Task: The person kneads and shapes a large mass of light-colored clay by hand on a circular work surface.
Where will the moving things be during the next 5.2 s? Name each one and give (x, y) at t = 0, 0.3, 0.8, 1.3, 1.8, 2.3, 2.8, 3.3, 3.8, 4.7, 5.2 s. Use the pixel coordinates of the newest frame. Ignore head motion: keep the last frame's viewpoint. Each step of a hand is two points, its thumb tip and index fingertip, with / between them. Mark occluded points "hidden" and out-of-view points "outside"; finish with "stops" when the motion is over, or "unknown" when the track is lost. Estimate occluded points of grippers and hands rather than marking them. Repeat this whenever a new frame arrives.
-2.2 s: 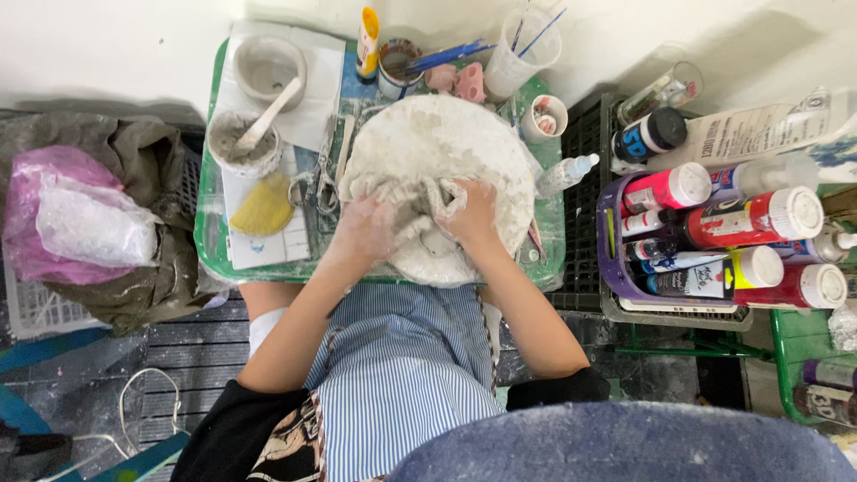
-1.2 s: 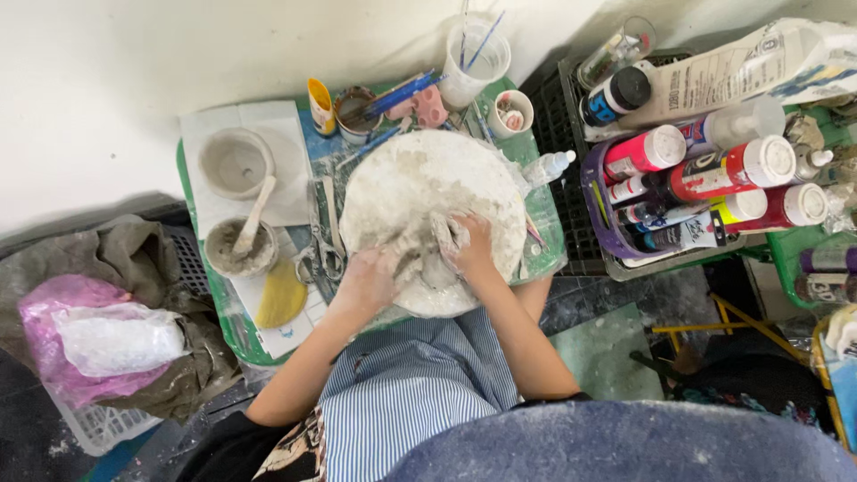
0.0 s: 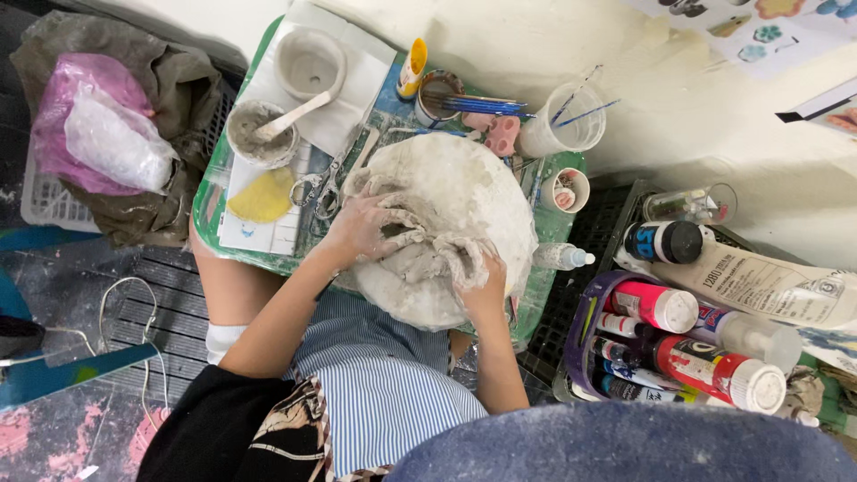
lump of light gray clay: (422, 253) (426, 251) (433, 260) (440, 260) (448, 254) (564, 243) (457, 267) (458, 275) (460, 275) (411, 229) (412, 215)
left hand: (406, 242)/(413, 217) (409, 240)/(418, 218) (408, 250)/(417, 232) (348, 231)/(359, 191) (364, 242)/(375, 210) (376, 251)/(384, 214) (408, 284)/(417, 231) (442, 286)/(448, 256) (432, 281)/(420, 252) (398, 249)/(396, 211) (389, 233)/(380, 207)
right hand: (450, 263)/(454, 243) (455, 258)/(460, 235) (465, 274)/(491, 258) (420, 284)/(448, 252) (438, 267)/(452, 241) (627, 298)/(591, 243) (527, 280)/(532, 275) (461, 299)/(475, 274) (464, 292)/(480, 268) (417, 260)/(442, 227) (418, 252)/(445, 224)

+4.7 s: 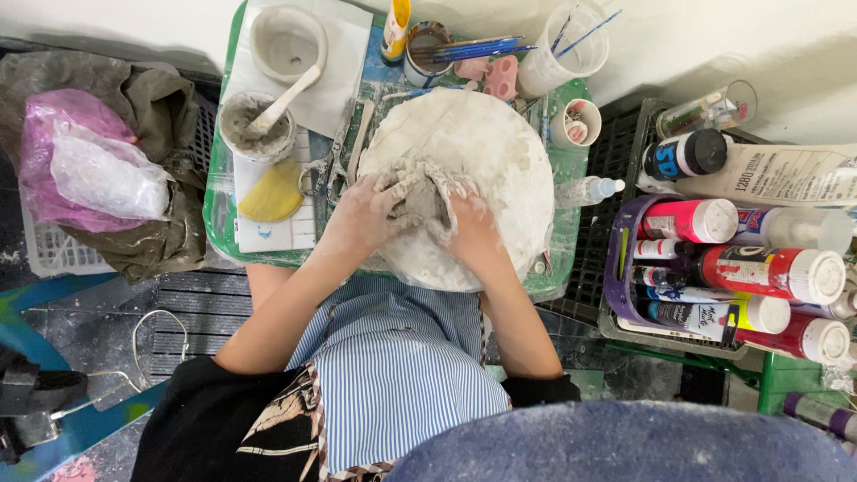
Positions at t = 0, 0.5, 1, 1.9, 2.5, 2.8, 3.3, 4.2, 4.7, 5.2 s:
lump of light gray clay: (420, 201) (417, 187) (418, 180) (403, 203) (450, 199) (536, 216) (518, 214) (486, 230) (600, 223) (490, 236)
left hand: (413, 223)/(402, 185) (399, 209)/(384, 185) (399, 207)/(378, 179) (389, 238)/(381, 197) (393, 241)/(389, 196) (408, 246)/(415, 216) (412, 249)/(420, 216) (411, 243)/(425, 215) (409, 243)/(414, 208) (405, 245)/(414, 212)
right hand: (433, 231)/(451, 192) (431, 224)/(452, 189) (433, 203)/(440, 174) (409, 228)/(422, 173) (437, 217)/(493, 174) (518, 243)/(550, 171) (523, 230)/(538, 201) (458, 235)/(480, 211) (673, 235)/(625, 212) (552, 246)/(552, 236)

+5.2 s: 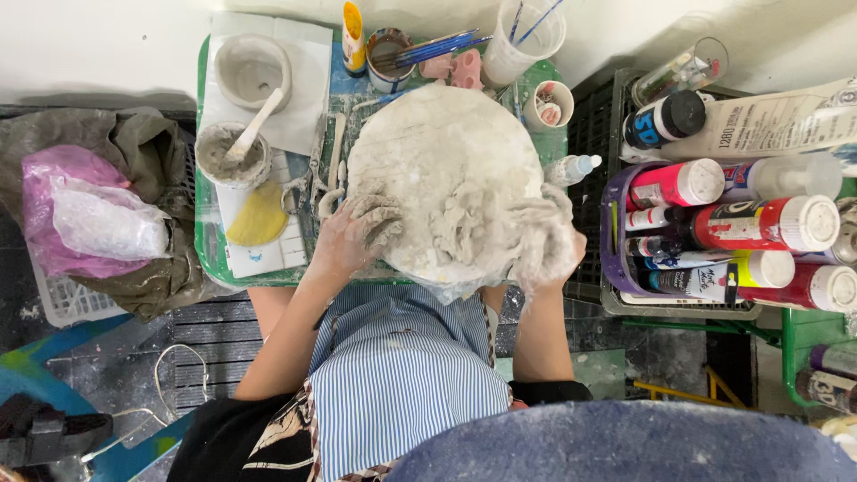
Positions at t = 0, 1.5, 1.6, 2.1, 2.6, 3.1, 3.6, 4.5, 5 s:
lump of light gray clay: (461, 222) (449, 216) (451, 212) (461, 217) (639, 204) (449, 217) (456, 209) (466, 210) (436, 204)
left hand: (387, 244)/(390, 209) (393, 246)/(383, 211) stops
right hand: (523, 224)/(523, 215) (482, 206)/(482, 181) (503, 185)/(513, 164) (450, 241)/(460, 196) (556, 242)/(559, 202) (436, 237)/(469, 187) (431, 217)/(462, 183) (459, 248)/(475, 211) (435, 227)/(449, 170)

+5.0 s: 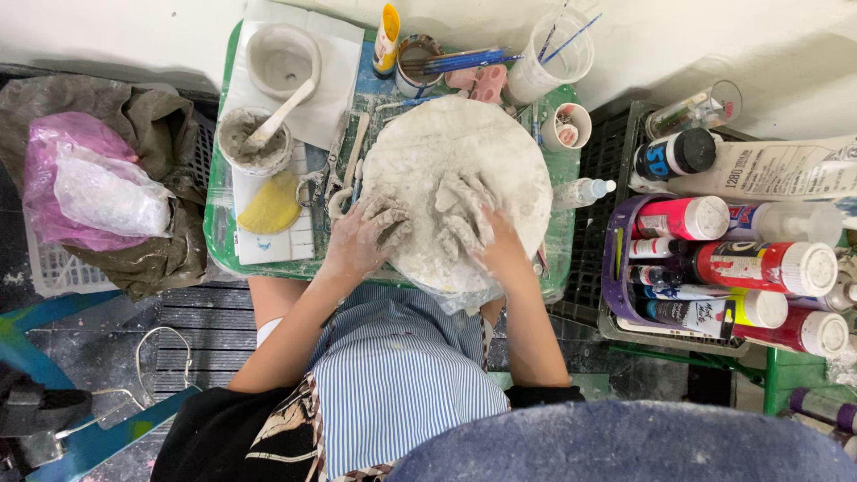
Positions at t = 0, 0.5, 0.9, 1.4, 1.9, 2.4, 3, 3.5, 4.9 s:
lump of light gray clay: (458, 212) (463, 208) (559, 214) (493, 203) (492, 204) (538, 214) (457, 242) (442, 242) (439, 227)
left hand: (398, 242)/(400, 212) (398, 244)/(398, 212) (398, 239)/(398, 211) (393, 243)/(394, 211) (392, 246)/(392, 210) (391, 247)/(392, 211) (395, 247)/(396, 213) (427, 266)/(425, 234) (418, 241)/(414, 205)
right hand: (455, 233)/(473, 180) (453, 215)/(474, 179) (650, 236)/(648, 199) (470, 226)/(511, 190) (473, 215)/(523, 184) (510, 218)/(546, 190) (531, 240)/(536, 234) (444, 279)/(456, 215) (442, 250)/(450, 207)

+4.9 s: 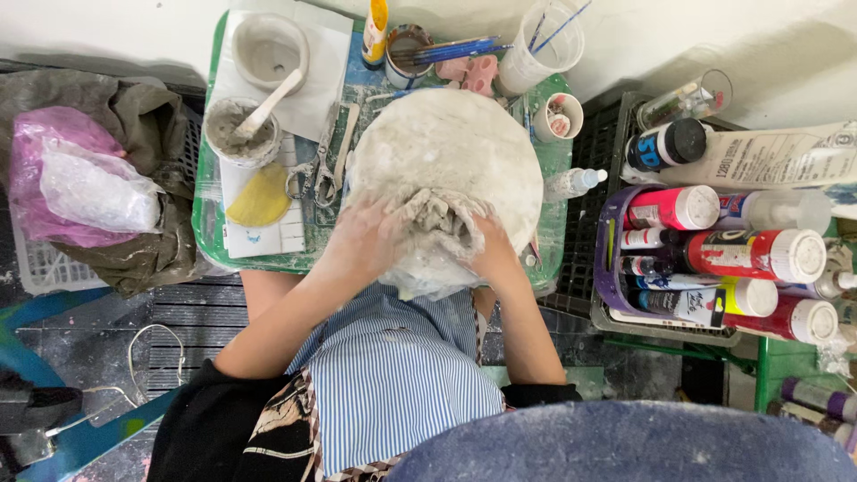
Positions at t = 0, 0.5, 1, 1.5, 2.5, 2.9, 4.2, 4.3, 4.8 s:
lump of light gray clay: (434, 218) (442, 206) (435, 199) (435, 189) (436, 191) (433, 203) (434, 204) (434, 205) (459, 205)
left hand: (413, 233)/(409, 196) (426, 226)/(429, 195) (392, 221)/(381, 152) (416, 205)/(415, 162) (412, 198)/(403, 168) (386, 233)/(391, 189) (434, 216)/(443, 187) (436, 210)/(445, 186) (447, 203)/(447, 180)
right hand: (437, 242)/(446, 198) (446, 212)/(445, 192) (451, 241)/(457, 184) (450, 216)/(455, 179) (456, 206)/(456, 174) (518, 224)/(524, 170) (483, 216)/(508, 189) (510, 208)/(530, 179) (529, 193)/(508, 203)

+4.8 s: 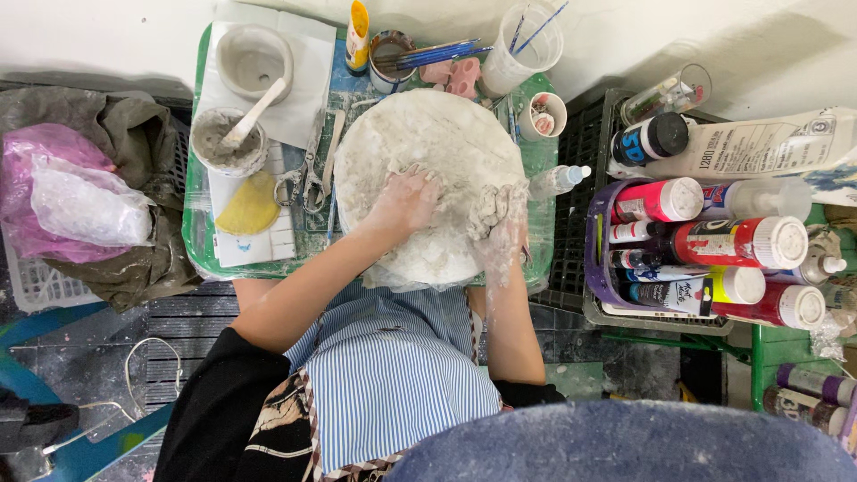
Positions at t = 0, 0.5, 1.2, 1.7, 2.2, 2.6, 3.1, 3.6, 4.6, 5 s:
lump of light gray clay: (449, 204) (431, 211) (431, 211) (452, 219) (462, 212) (479, 211) (484, 198) (463, 185) (440, 193) (463, 228)
left hand: (436, 202)/(435, 180) (389, 234)/(395, 183) (399, 238)/(386, 191) (448, 249)/(452, 194) (477, 229)/(471, 213) (479, 226)/(477, 205) (462, 207)/(480, 169) (394, 234)/(399, 200) (443, 191)/(446, 170) (484, 255)/(481, 198)
right hand: (516, 189)/(497, 199) (469, 209)/(486, 185) (496, 187)/(535, 167) (480, 203)/(501, 179) (544, 199)/(535, 185) (525, 205)/(518, 194) (477, 202)/(503, 174) (446, 187)/(463, 167) (517, 199)/(516, 169) (461, 151)/(437, 144)

